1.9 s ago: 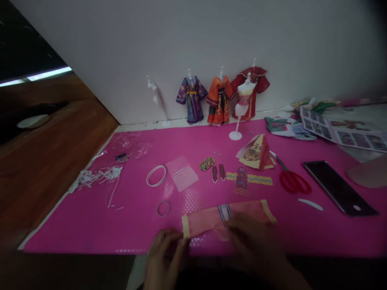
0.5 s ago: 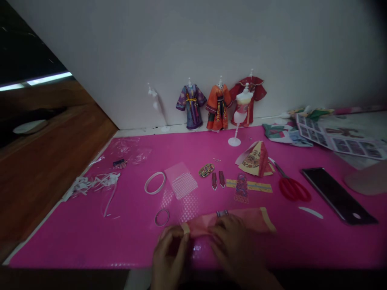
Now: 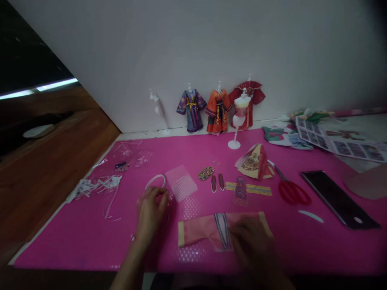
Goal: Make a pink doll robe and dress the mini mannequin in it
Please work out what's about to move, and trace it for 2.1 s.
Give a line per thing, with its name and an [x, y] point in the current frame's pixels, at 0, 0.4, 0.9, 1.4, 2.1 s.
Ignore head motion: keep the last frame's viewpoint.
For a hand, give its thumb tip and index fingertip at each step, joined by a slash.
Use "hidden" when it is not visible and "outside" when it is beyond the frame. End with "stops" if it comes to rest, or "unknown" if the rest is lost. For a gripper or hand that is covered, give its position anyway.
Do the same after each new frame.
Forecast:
left hand: [167, 192]/[167, 194] [183, 174]/[180, 171] [184, 177]/[182, 173] stops

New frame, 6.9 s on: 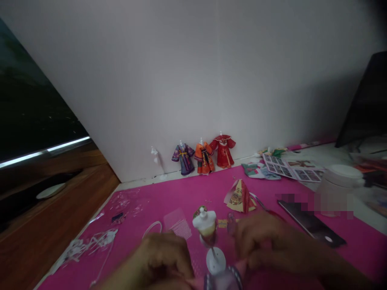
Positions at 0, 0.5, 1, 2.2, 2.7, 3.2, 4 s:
pink doll robe: [223, 280] [196, 182] [202, 194] [212, 205] [205, 205] stops
left hand: [190, 288]/outside [181, 172]/[176, 182] [193, 189]/[191, 195] [202, 196]/[201, 198] [190, 196]/[198, 201] [194, 203]/[190, 204] [200, 208]/[197, 204]
right hand: [241, 268]/[243, 277] [210, 163]/[215, 172] [212, 179]/[214, 187] [223, 197]/[225, 203] [217, 198]/[221, 205] [210, 201]/[214, 203] [210, 205]/[204, 197]

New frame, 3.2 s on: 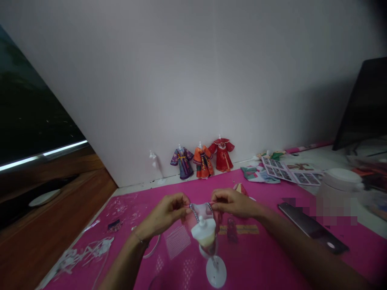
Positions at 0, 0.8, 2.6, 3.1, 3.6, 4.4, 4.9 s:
pink doll robe: [202, 213] [203, 212] [204, 232] [206, 234] [208, 235] [209, 231] [211, 236]
left hand: [193, 210]/[189, 212] [199, 215]/[196, 211] unknown
right hand: [210, 208]/[214, 210] [209, 212]/[203, 204] [223, 224]/[216, 231] [223, 235]/[220, 246] [224, 239]/[217, 247] [228, 248]/[217, 241] [231, 261]/[215, 257]

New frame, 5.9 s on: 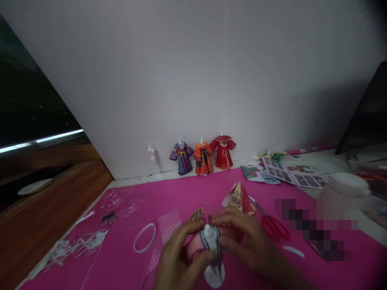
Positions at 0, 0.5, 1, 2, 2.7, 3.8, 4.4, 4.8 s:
pink doll robe: [208, 241] [208, 241] [206, 237] [209, 233] [209, 233] [211, 230] stops
white mini mannequin with yellow and pink bodice: [211, 246] [210, 246] [210, 242] [213, 240] stops
left hand: [205, 249]/[204, 227] [203, 246]/[203, 231] [205, 241]/[201, 224] [213, 240]/[205, 215] [212, 238]/[208, 216] [214, 234]/[210, 219] stops
right hand: [217, 238]/[210, 227] [220, 239]/[212, 230] [213, 235]/[206, 221] [218, 245]/[210, 216] [217, 231]/[207, 219] [226, 238]/[218, 216] [222, 216]/[220, 206] [231, 257]/[235, 265]

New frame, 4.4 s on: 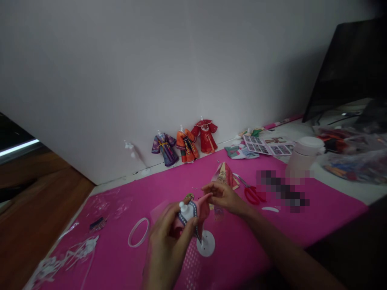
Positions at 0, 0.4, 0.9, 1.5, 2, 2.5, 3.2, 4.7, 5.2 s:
pink doll robe: [193, 213] [194, 214] [193, 214] [194, 214] [194, 215] [193, 214] [188, 220] stops
white mini mannequin with yellow and pink bodice: [192, 219] [192, 220] [191, 220] [192, 221] [192, 221] [192, 222] [191, 225] stops
left hand: [195, 215]/[192, 204] [194, 216]/[192, 204] [193, 216]/[190, 202] [194, 218]/[190, 203] [193, 218]/[191, 205] [193, 218]/[191, 204] [193, 220]/[177, 194] [192, 273]/[195, 257] [188, 233]/[186, 227]
right hand: [205, 198]/[204, 189] [214, 231]/[219, 236] [201, 233]/[206, 241] [205, 228]/[210, 235] [203, 230]/[207, 236] [204, 230]/[211, 235] [189, 221]/[183, 206] [184, 227]/[186, 211] [184, 226]/[185, 211]

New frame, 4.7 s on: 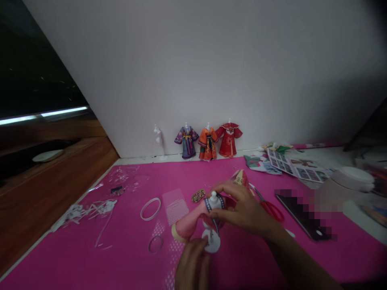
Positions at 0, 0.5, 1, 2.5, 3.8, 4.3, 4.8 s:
left hand: [202, 257]/[205, 244] [204, 221]/[201, 216] [201, 222]/[199, 217] [216, 229]/[216, 232] [211, 231]/[208, 239] [210, 235]/[209, 244] [214, 230]/[213, 240]
right hand: [208, 213]/[211, 199] [207, 212]/[209, 199] [208, 212]/[210, 198] [211, 210]/[208, 199] [215, 215]/[208, 198] stops

